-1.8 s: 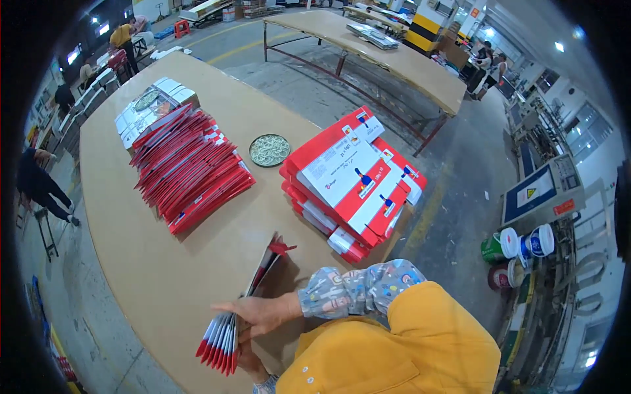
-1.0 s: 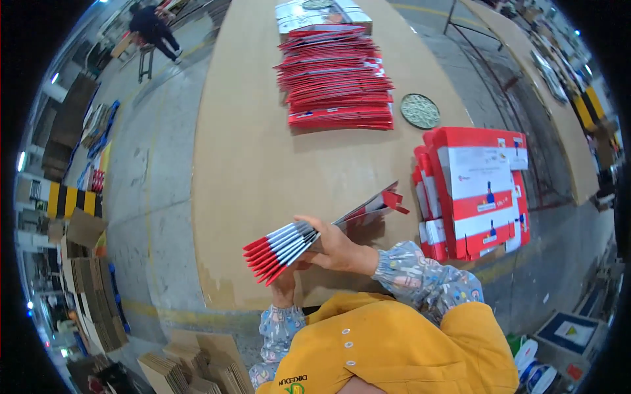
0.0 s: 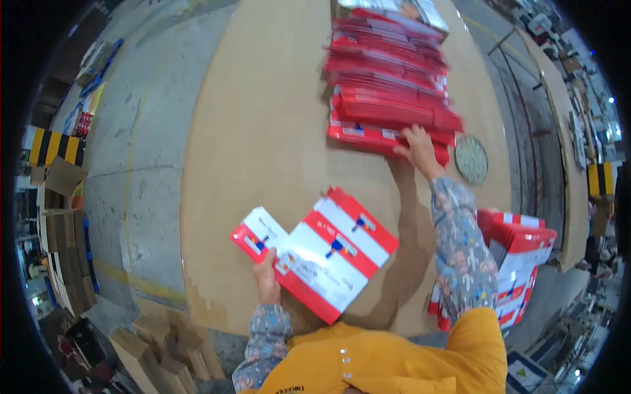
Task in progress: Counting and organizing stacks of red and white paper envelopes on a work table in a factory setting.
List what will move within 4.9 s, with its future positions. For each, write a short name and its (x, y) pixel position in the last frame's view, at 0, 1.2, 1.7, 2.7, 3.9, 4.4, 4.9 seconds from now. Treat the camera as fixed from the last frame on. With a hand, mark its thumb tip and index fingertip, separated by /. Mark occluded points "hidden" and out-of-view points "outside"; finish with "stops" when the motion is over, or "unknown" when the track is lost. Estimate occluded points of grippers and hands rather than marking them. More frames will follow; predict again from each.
small bunch of red and white folded cartons: (386, 138) (376, 155) (371, 158) (359, 166) (331, 254) hidden hidden
left hand: (272, 250)/(270, 248) (277, 246)/(276, 243) (279, 243)/(277, 239) (280, 244)/(277, 244) (260, 249)/(269, 245) (284, 258)/(274, 250) (281, 263)/(273, 253)
right hand: (396, 150)/(402, 137) (386, 154)/(388, 153) (379, 187)/(376, 168) (397, 178)/(386, 158) (311, 286)/(302, 265) (324, 230)/(316, 226) (342, 217)/(339, 209)

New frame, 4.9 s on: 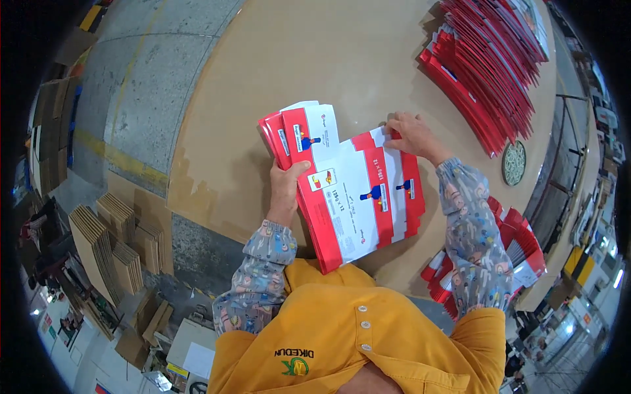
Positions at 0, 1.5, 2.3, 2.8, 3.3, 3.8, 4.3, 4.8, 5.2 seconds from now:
bundle of red and white folded cartons: (352, 187) (348, 192) (351, 189) (354, 162) (345, 199) (360, 186) (375, 198) (345, 188) (367, 190)
left hand: (307, 162)/(298, 148) (301, 165)/(301, 156) (308, 168)/(303, 153) (315, 198)/(295, 143) (302, 226)/(287, 188) (333, 201)/(311, 165) (337, 210)/(320, 183) (299, 178)/(299, 162) (327, 198)/(318, 171)
right hand: (391, 143)/(391, 134) (396, 163)/(391, 150) (391, 148)/(382, 135) (429, 172)/(443, 146) (427, 190)/(436, 172) (385, 216)/(416, 158) (372, 208)/(380, 195) (381, 200)/(385, 185) (393, 270)/(441, 199)

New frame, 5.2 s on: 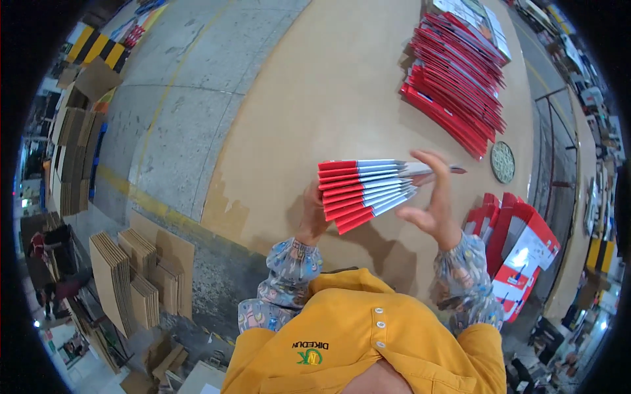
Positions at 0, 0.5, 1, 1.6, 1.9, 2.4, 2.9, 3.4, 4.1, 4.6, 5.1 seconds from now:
bundle of red and white folded cartons: (375, 187) (383, 169) (405, 167) (368, 181) (371, 185) (368, 187) (365, 190) (370, 183) (371, 186) (364, 186) (369, 182)
left hand: (344, 196)/(336, 177) (358, 174)/(344, 159) (348, 162)/(330, 141) (326, 169)/(320, 166) (312, 170)/(292, 163) (328, 161)/(321, 138) (327, 165)/(320, 141) (327, 162)/(320, 137) (353, 180)/(349, 153) (288, 166)/(271, 160) (316, 163)/(308, 160)
right hand: (398, 212)/(418, 157) (321, 172)/(347, 176) (271, 143)/(291, 114) (342, 233)/(352, 204) (347, 233)/(354, 208) (345, 241)/(353, 213) (346, 251)/(352, 223) (346, 243)/(354, 215) (344, 241)/(352, 212) (338, 241)/(346, 214) (341, 234)/(351, 207)

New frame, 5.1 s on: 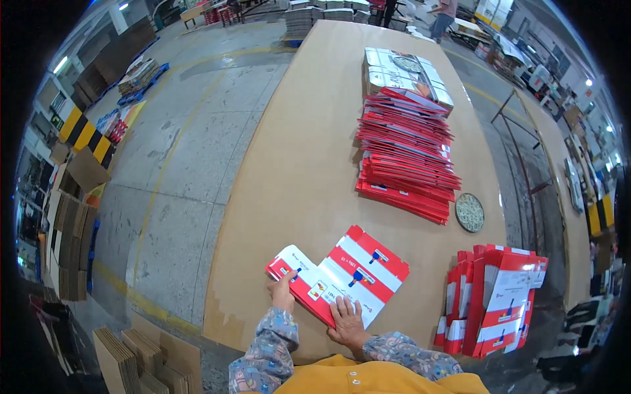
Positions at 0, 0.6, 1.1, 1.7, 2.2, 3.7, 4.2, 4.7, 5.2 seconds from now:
bundle of red and white folded cartons: (345, 279) (348, 283) (339, 325) (342, 338) (348, 335) (334, 325) (332, 328) (328, 330) (322, 331)
left hand: (294, 272)/(287, 270) (315, 278)/(303, 262) (322, 339)/(300, 313) (326, 355)/(306, 327) (331, 342)/(318, 322) (329, 324)/(315, 314) (329, 326)/(315, 316) stops
right hand: (330, 329)/(333, 305) (333, 336)/(347, 307) (323, 341)/(330, 305) (332, 338)/(339, 324) (338, 343)/(346, 324) (351, 351)/(327, 348) (343, 354)/(328, 352) (335, 353)/(324, 344) (324, 355)/(319, 346)

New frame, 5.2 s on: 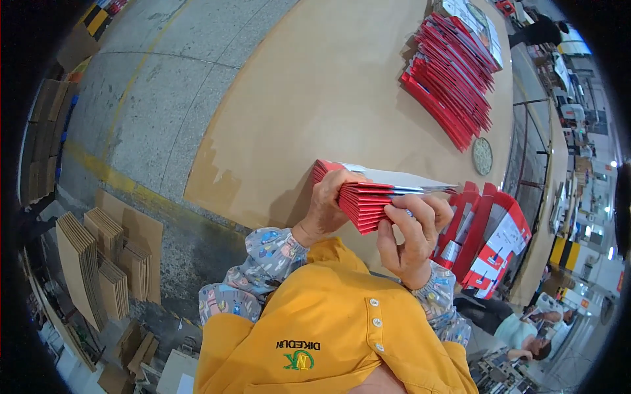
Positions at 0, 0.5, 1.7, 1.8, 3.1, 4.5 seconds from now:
bundle of red and white folded cartons: (377, 195) (396, 186) (384, 165) (383, 165) (380, 178) (379, 180)
rubber band: hidden hidden hidden hidden (441, 115) (374, 175)
left hand: (371, 200)/(366, 182) (356, 217)/(345, 178) (331, 157)/(322, 149) (327, 159)/(319, 153) (354, 195)/(354, 164) (378, 188)/(378, 150)
right hand: (380, 224)/(388, 208) (338, 204)/(369, 186) (470, 162)/(471, 163) (470, 163)/(471, 164) (457, 111)/(450, 111) (418, 220)/(413, 214)

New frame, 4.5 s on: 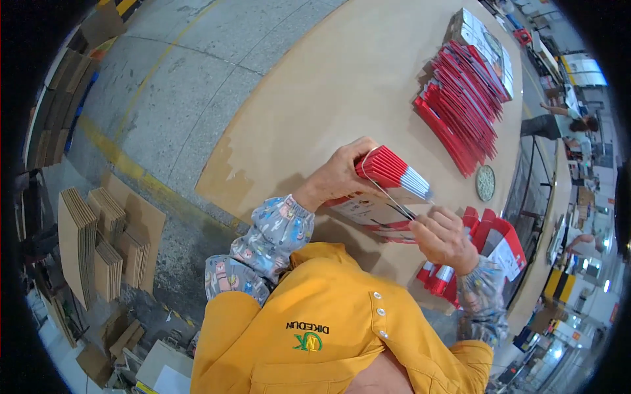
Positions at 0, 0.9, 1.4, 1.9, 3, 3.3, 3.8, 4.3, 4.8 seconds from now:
bundle of red and white folded cartons: (386, 192) (390, 193) (383, 196) (360, 201) (426, 241) (430, 269) (503, 293) (495, 290) (487, 287)
rubber band: (383, 187) (356, 176) (381, 148) (355, 117) (451, 288) (438, 317) (446, 301) (460, 282) (455, 276)
left hand: (385, 199)/(388, 164) (352, 203)/(358, 161) (344, 197)/(347, 160) (326, 181)/(333, 169) (388, 188)/(416, 180) (428, 231)/(437, 234) (478, 258)/(478, 229) (468, 290)/(467, 278) (463, 283)/(459, 275)
right hand: (419, 233)/(415, 225) (378, 196)/(385, 176) (419, 181)/(429, 167) (417, 232)/(414, 226) (418, 251)/(436, 240) (412, 262)/(436, 251) (496, 329)/(497, 323) (485, 310)/(484, 305) (485, 307)/(481, 303)

